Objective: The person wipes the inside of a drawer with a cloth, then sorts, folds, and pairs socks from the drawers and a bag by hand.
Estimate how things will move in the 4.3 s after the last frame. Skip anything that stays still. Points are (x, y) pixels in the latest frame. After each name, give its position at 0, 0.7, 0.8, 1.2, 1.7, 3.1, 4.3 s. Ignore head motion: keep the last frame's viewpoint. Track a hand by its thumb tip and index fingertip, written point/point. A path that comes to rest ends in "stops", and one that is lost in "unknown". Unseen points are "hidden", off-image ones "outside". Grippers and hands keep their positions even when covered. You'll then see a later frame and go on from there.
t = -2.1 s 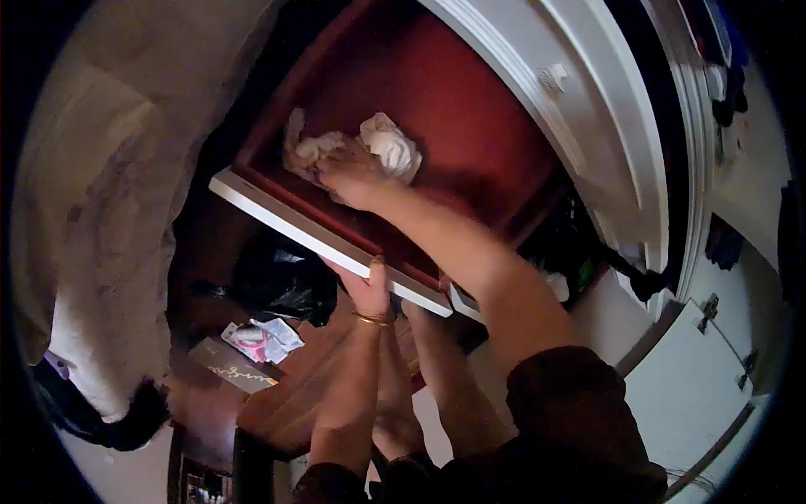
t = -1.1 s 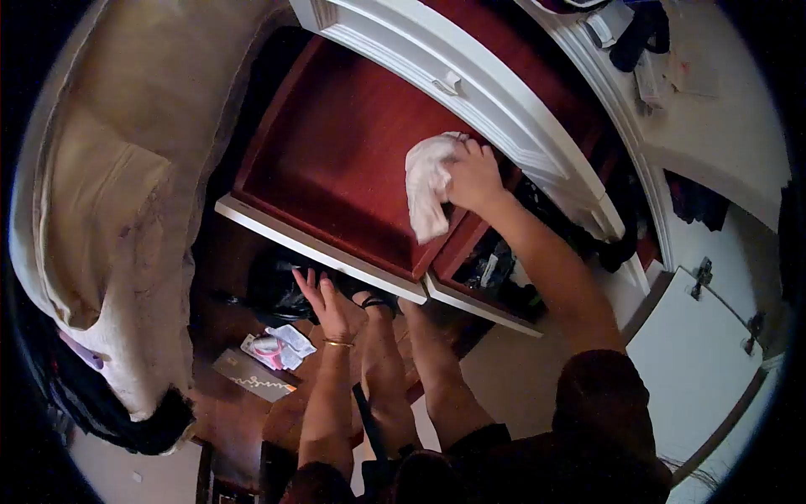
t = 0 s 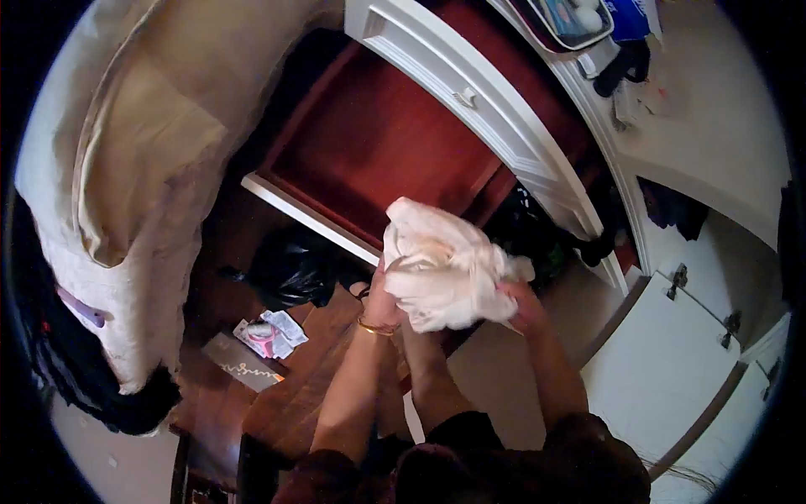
white cleaning cloth: (443, 268) (489, 176) (487, 171) (421, 253) (474, 175) (478, 228) (491, 261)
empty red drawer with white front: (378, 151) (378, 151) (378, 151) (389, 162) (383, 162) (401, 168) hidden
empty red drawer with white front: (504, 69) (504, 69) (504, 69) (504, 69) (504, 69) (504, 69) (439, 156)
left hand: (396, 258)/(408, 241) (357, 283)/(347, 274) (355, 270)/(350, 264) (374, 256)/(358, 245) (376, 257)/(358, 246) (355, 239)/(325, 225) (410, 314)/(395, 309)
right hand: (498, 289)/(483, 268) (490, 210)/(485, 176) (475, 200)/(479, 171) (426, 283)/(415, 261) (467, 215)/(470, 184) (503, 235)/(503, 209) (503, 262)/(486, 240)

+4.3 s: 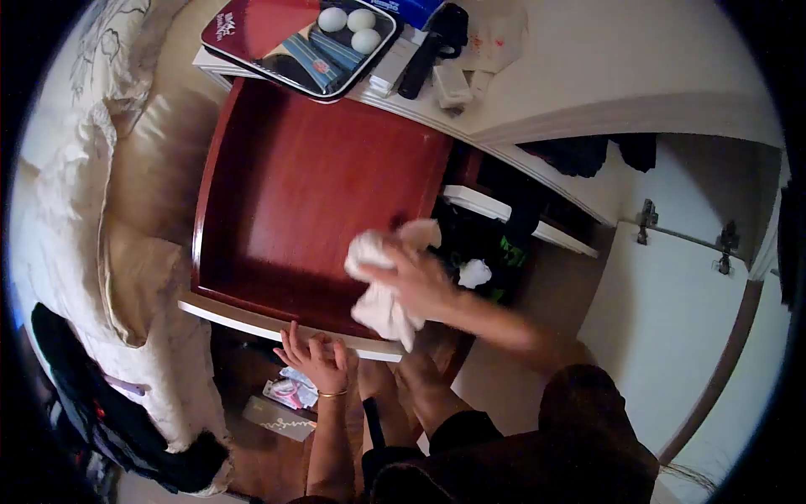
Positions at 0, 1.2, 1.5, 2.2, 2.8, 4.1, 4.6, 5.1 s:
white cleaning cloth: (388, 282) (341, 265) (337, 266) (359, 227) (350, 223) (335, 200) (254, 197) (264, 218)
empty red drawer with white front: (321, 214) (307, 222) stops
left hand: (335, 341)/(322, 340) (329, 348)/(316, 333) (325, 346)/(314, 331) (326, 347)/(315, 332) (328, 345)/(318, 332) (282, 334)/(274, 314) stops
right hand: (391, 281)/(364, 270) (330, 209)/(337, 186) (356, 241)/(354, 214) (418, 165)/(428, 152) (372, 146)/(376, 145) (409, 139)/(413, 112) (237, 123)/(219, 108) (266, 240)/(251, 240)

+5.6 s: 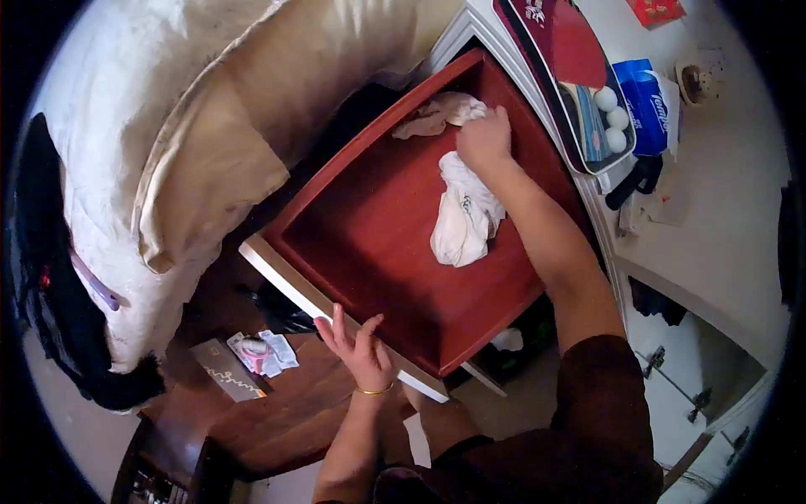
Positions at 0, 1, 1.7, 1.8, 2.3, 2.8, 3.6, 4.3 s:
white cleaning cloth: (462, 189) (449, 223) (511, 213) (501, 218) (423, 297) (429, 304) (427, 235) (431, 235)
right hand: (457, 130)/(466, 119) (410, 229)/(420, 194) (521, 235)/(539, 205) (509, 240)/(529, 216) (420, 299)/(410, 300) (449, 279)/(420, 306) (410, 258)/(407, 248) (429, 332)/(433, 320)

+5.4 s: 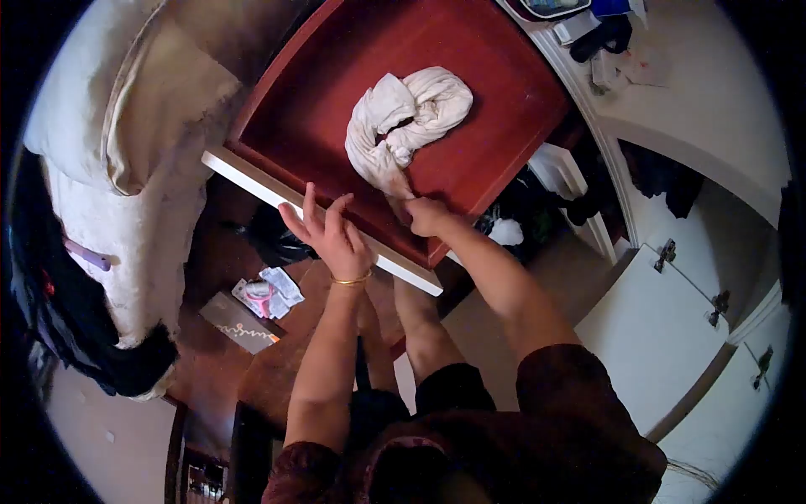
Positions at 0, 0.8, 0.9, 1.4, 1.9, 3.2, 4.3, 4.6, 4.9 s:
white cleaning cloth: (401, 120) (400, 120) (395, 115) (396, 110) (353, 108) (462, 281) (434, 88) (405, 79) (467, 121)
right hand: (415, 223)/(408, 215) (405, 222)/(400, 216) (369, 171)/(366, 169) (275, 135)/(277, 122) (360, 69)/(361, 62) (455, 271)/(453, 249) (396, 142)/(417, 64) (387, 107)/(375, 60) (472, 114)/(490, 87)

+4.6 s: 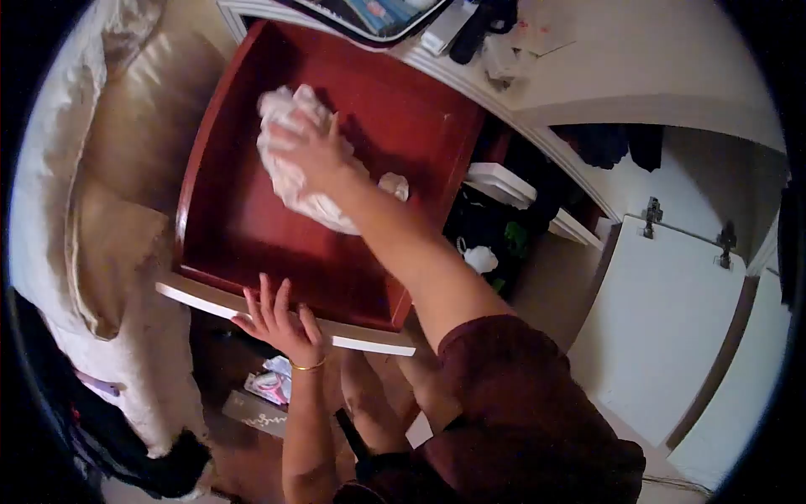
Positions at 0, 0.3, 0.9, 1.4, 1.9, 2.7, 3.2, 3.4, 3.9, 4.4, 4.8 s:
white cleaning cloth: (307, 157) (384, 174) (530, 351) (428, 366) (390, 346) (388, 326) stops
empty red drawer with white front: hidden hidden hidden (353, 269) (353, 269) (332, 225) (318, 220) stops
empty red drawer with white front: (321, 186) (321, 186) (324, 168) (345, 149) (341, 140) (351, 130) stops
rolled white socks: (480, 258) (480, 258) (480, 258) (480, 258) (480, 258) (480, 258) (480, 258) (480, 258) (480, 258) (480, 258) (465, 323)
bunch of black socks: hidden hidden hidden (488, 231) (488, 231) (488, 231) (488, 231) (488, 231) (488, 231) (488, 231) (492, 302)
left hand: (300, 302)/(284, 279) (305, 291)/(292, 266) (321, 246)/(292, 220) (432, 289)/(426, 254) (403, 251)/(438, 227) (381, 282)/(372, 267) (420, 318)/(431, 307) (416, 318)/(430, 306) (415, 318)/(420, 313) stops
right hand: (301, 192)/(272, 151) (386, 165)/(395, 130) (538, 382)/(522, 354) (438, 371)/(444, 357) (398, 355)/(398, 334) (408, 359)/(408, 352) (492, 412)/(495, 412) (481, 404)/(483, 404) (476, 390)/(477, 391) (488, 237)/(519, 225) (466, 307)/(469, 299)

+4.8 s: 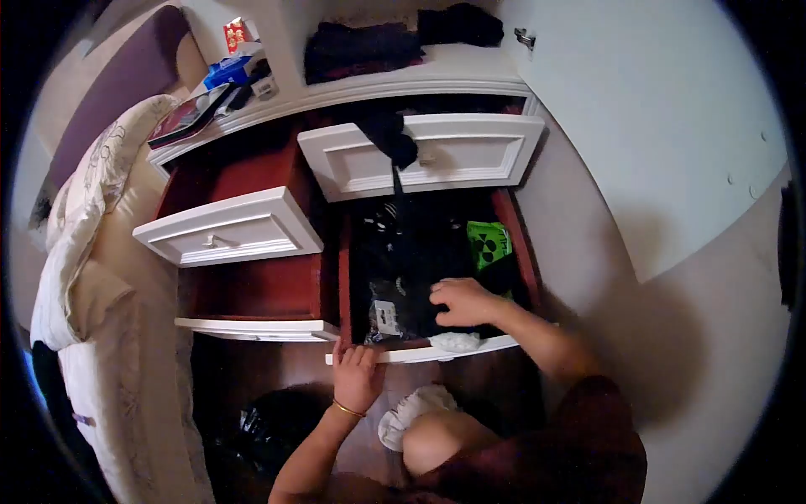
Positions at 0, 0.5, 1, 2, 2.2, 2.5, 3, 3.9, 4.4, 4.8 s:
rolled white socks: (455, 340) (440, 281) (440, 281) (440, 281) (440, 281) (440, 281) (440, 281) (448, 243) (419, 238) (419, 238)
clear plastic packet with white label: (387, 315) (387, 315) (387, 315) (387, 315) (387, 315) (387, 315) (383, 321) (410, 262) hidden hidden
green and black sock: (487, 243) (508, 293) (505, 299) (505, 299) (505, 299) (505, 299) hidden hidden hidden hidden
black and grey sock: hidden hidden hidden (394, 222) (440, 172) (459, 166) (410, 207) stops
bunch of black socks: (447, 277) (482, 254) (430, 239) (434, 248) (434, 248) (434, 248) (434, 248) (416, 246) (404, 250) (408, 247)
left hand: (383, 365)/(381, 349) (395, 347)/(377, 313) (411, 335)/(404, 330) (408, 333)/(398, 333) (408, 338)/(402, 334) (403, 355)/(401, 333) (396, 381)/(389, 345) stops
right hand: (440, 317)/(440, 307) (490, 223)/(487, 208) (442, 254)/(433, 235) (407, 243)/(402, 223) (453, 193)/(444, 181) (470, 193)/(466, 169) (416, 333)/(375, 327) (422, 261)/(417, 254) (420, 301)/(389, 265) (426, 267)/(406, 241)

